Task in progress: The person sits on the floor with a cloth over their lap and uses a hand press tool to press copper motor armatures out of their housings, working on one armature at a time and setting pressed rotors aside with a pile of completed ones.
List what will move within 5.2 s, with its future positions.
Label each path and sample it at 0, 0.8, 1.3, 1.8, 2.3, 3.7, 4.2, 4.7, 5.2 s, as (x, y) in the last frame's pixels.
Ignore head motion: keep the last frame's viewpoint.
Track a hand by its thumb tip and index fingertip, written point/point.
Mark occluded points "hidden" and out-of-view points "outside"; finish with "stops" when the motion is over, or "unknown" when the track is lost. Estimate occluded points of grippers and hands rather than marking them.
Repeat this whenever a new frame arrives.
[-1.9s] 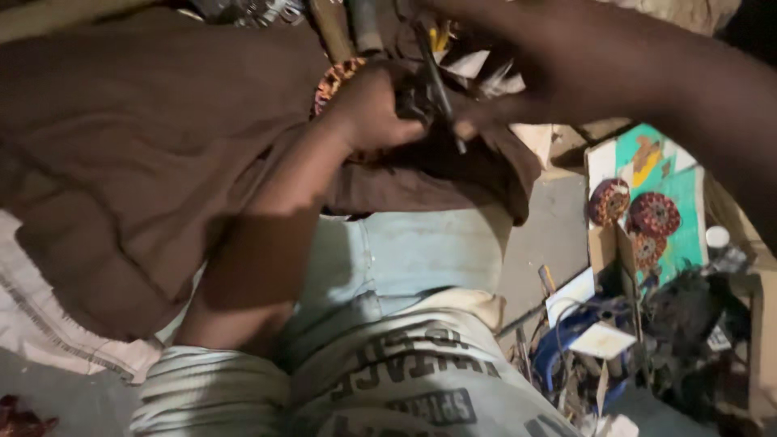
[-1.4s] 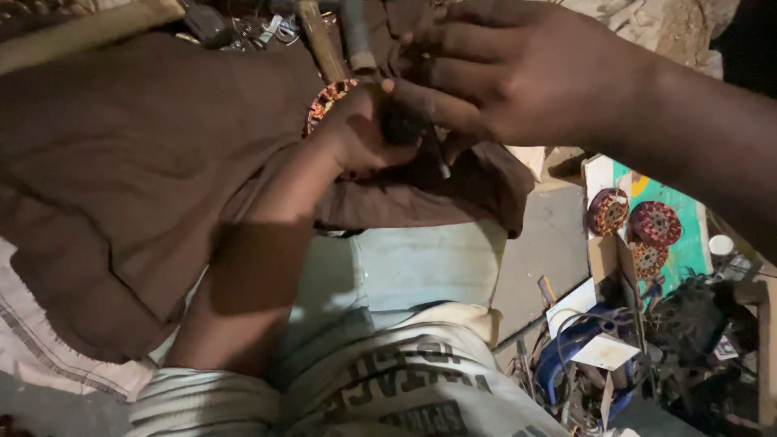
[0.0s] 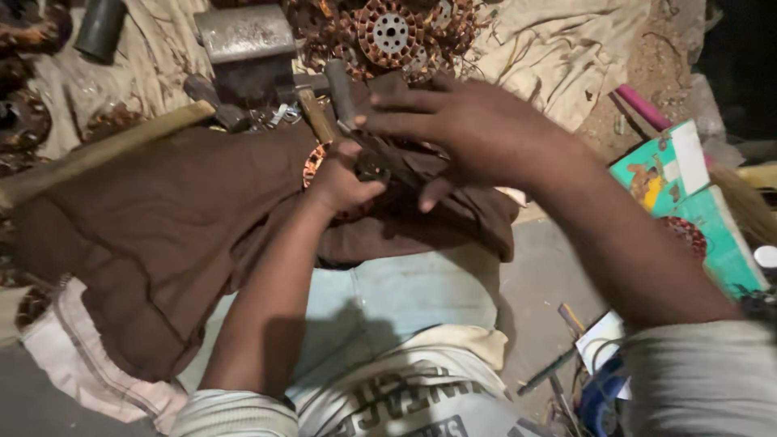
metal puller press tool with T-handle: (379, 165) (374, 170) (373, 176) (356, 163) (353, 162) (353, 167) (355, 163) (340, 168) (347, 154)
left hand: (388, 180)/(388, 159) (396, 191)/(395, 156) (395, 198)/(382, 171) (381, 188)/(372, 170) (379, 175)/(379, 128) (378, 183)/(382, 141) (373, 181)/(379, 141) (374, 182)/(372, 159) (369, 170)/(367, 157)
right hand: (423, 205)/(364, 122) (405, 173)/(384, 148) (396, 183)/(384, 146) (343, 179)/(371, 146) (384, 158)/(345, 150) (397, 202)/(349, 171) (390, 195)/(353, 155) (320, 171)/(353, 139) (372, 139)/(354, 101)

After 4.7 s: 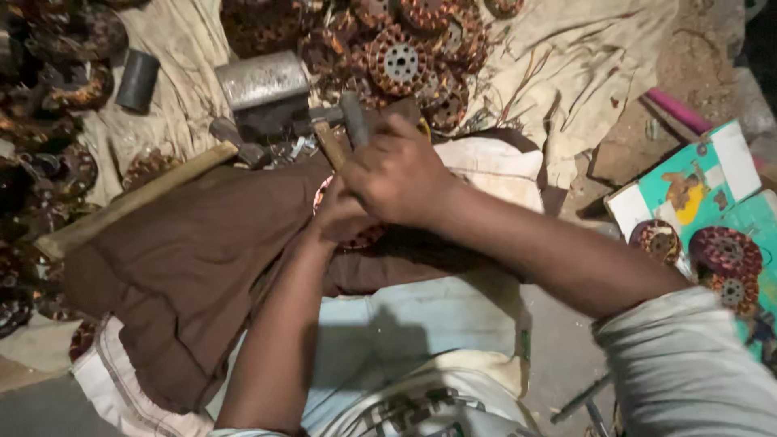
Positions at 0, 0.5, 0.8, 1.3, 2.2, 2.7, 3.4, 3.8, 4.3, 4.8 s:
metal puller press tool with T-handle: (354, 200) (360, 187) (370, 198) (378, 205) (379, 199) (376, 197) (377, 204) (375, 179) (363, 227) (366, 250)
large copper-wound armature with shaft: (347, 212) (349, 210) (350, 213) (349, 213) (351, 215) (346, 213) (345, 213) (341, 235) (337, 264) (337, 264)
left hand: (390, 210)/(387, 186) (384, 199)/(382, 185) (393, 204)/(398, 185) (389, 171)/(414, 166) (405, 207)/(403, 183) (396, 214)/(395, 194) (398, 214)/(388, 196) (370, 189)/(367, 152) (253, 150)/(323, 129) (383, 187)/(329, 144)
right hand: (332, 208)/(363, 175) (380, 176)/(362, 140) (410, 190)/(366, 197) (398, 189)/(380, 187) (405, 211)/(372, 175) (375, 192)/(374, 173) (399, 184)/(405, 171) (387, 184)/(353, 168) (372, 209)/(333, 225) (367, 209)/(334, 221)

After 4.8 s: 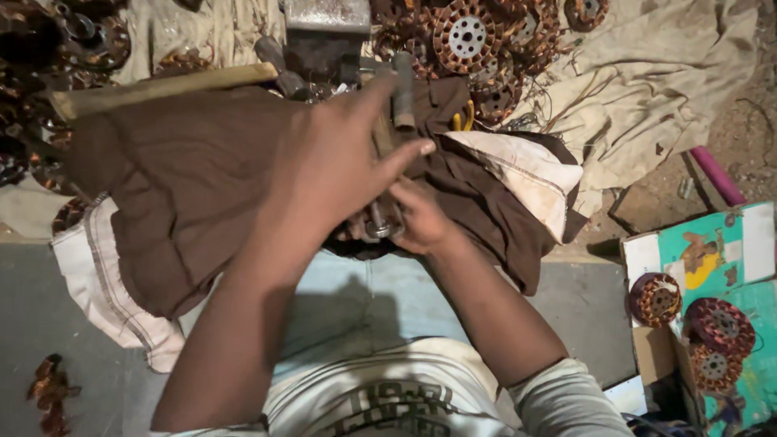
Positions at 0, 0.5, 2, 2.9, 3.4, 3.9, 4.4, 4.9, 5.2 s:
metal puller press tool with T-handle: (381, 209) (389, 179) (368, 210) (356, 211) (382, 148) (264, 68) (276, 71) (283, 71) (286, 81)
large copper-wound armature with shaft: (344, 218) (344, 218) (344, 218) (344, 218) (344, 218) (356, 217) (387, 166) (399, 125) (407, 111)
left hand: (422, 145)/(380, 85) (384, 134)/(412, 110) (410, 133)/(400, 92) (273, 148)/(315, 63) (356, 145)/(359, 126) (250, 85)/(227, 65) (269, 91)/(256, 71) (281, 96)/(272, 82) (305, 99)/(284, 73)
right hand: (393, 171)/(355, 173) (407, 166)/(346, 182) (399, 187)/(333, 214) (379, 182)/(322, 214) (377, 173)/(362, 163) (362, 222)/(365, 176) (412, 160)/(404, 163) (425, 133)/(414, 140) (431, 125)/(425, 134)

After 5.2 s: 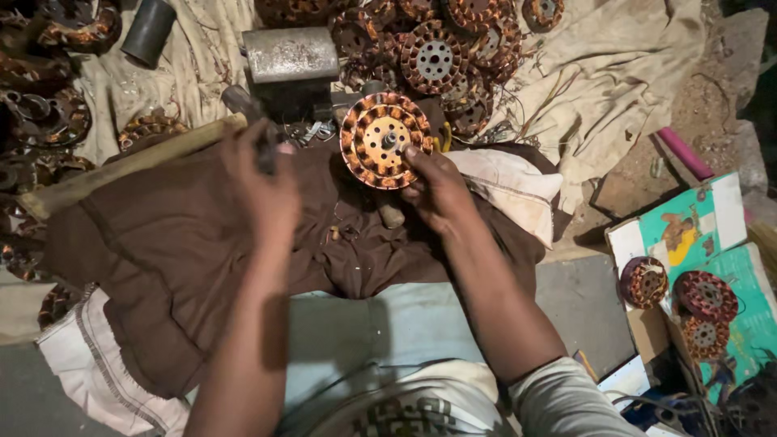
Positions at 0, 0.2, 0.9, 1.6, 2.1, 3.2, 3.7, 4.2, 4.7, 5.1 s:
metal puller press tool with T-handle: (263, 140) (267, 143) (267, 143) (267, 143) (267, 143) (267, 143) (267, 143) (260, 127) (271, 120) (322, 159)
large copper-wound armature with shaft: (386, 141) (378, 163) (357, 186) (390, 126) (383, 96) (356, 57) stops
left hand: (284, 149)/(259, 128) (360, 176)/(349, 138) (286, 146)/(287, 139) (327, 157)/(311, 137) (333, 146)/(330, 137) (328, 155)/(321, 143) outside (30, 102)/(33, 89) (89, 56)/(43, 5) (43, 87)/(17, 38)
right hand: (412, 153)/(406, 162) (402, 166)/(390, 163) (379, 187)/(371, 180) (405, 141)/(415, 120) (407, 90)/(420, 69) outside (334, 170)/(337, 124) (222, 160)/(224, 144) (239, 152)/(241, 139) (353, 224)/(341, 190)

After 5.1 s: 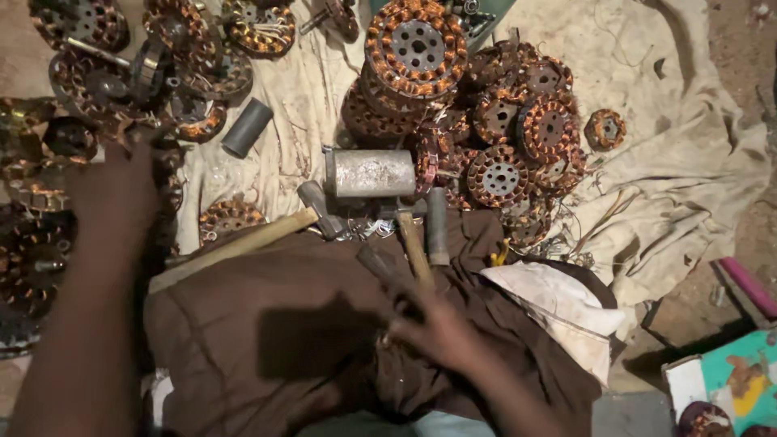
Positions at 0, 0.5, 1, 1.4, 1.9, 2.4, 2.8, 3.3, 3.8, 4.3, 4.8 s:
metal puller press tool with T-handle: (388, 277) (399, 266) (436, 310) (564, 366) (551, 400) outside outside outside outside outside outside
small copper-wound armature with shaft: (143, 143) (151, 161) (359, 291) (409, 328) (408, 321) (426, 360) stops
left hand: (149, 168)/(140, 127) (151, 171)/(124, 190) (283, 234)/(311, 240) (411, 360)/(419, 299) (401, 354)/(419, 278) outside/(503, 403) outside/(457, 373) (515, 431)/(541, 353) outside/(574, 420) outside/(533, 369) outside/(503, 326)
right hand: (400, 329)/(394, 293) (406, 333)/(399, 285) (427, 317)/(433, 292) (573, 353)/(581, 339) (576, 355)/(574, 345) (531, 433)/(563, 353) (467, 397)/(456, 345) outside/(413, 404) outside/(416, 386) outside/(406, 415) outside/(426, 422)

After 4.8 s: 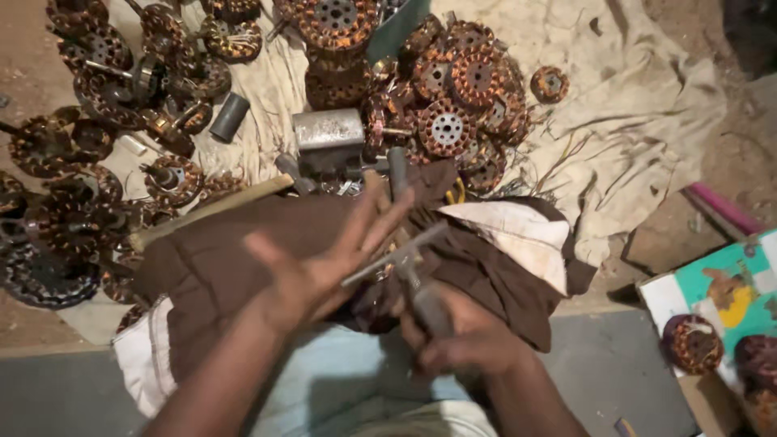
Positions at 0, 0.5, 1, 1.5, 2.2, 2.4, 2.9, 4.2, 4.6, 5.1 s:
metal puller press tool with T-handle: (420, 291) (392, 312) (380, 346) (434, 297) (396, 364) (415, 335) (406, 320) (397, 275) (398, 278) (403, 259)
left hand: (267, 245)/(394, 176) (359, 328)/(421, 190) (420, 302)/(451, 236) (441, 332)/(462, 204) (413, 365)/(464, 250) (389, 347)/(455, 232) (297, 364)/(326, 218) (410, 279)/(410, 262) (407, 281)/(401, 264) (363, 262)/(355, 241)
right hand: (411, 374)/(383, 311) (395, 374)/(372, 319) (407, 391)/(374, 317) (429, 369)/(401, 305) (430, 420)/(384, 347) (438, 411)/(394, 343) (413, 354)/(395, 301) (387, 314)/(397, 261) (385, 312)/(389, 265) (381, 275)/(399, 245)

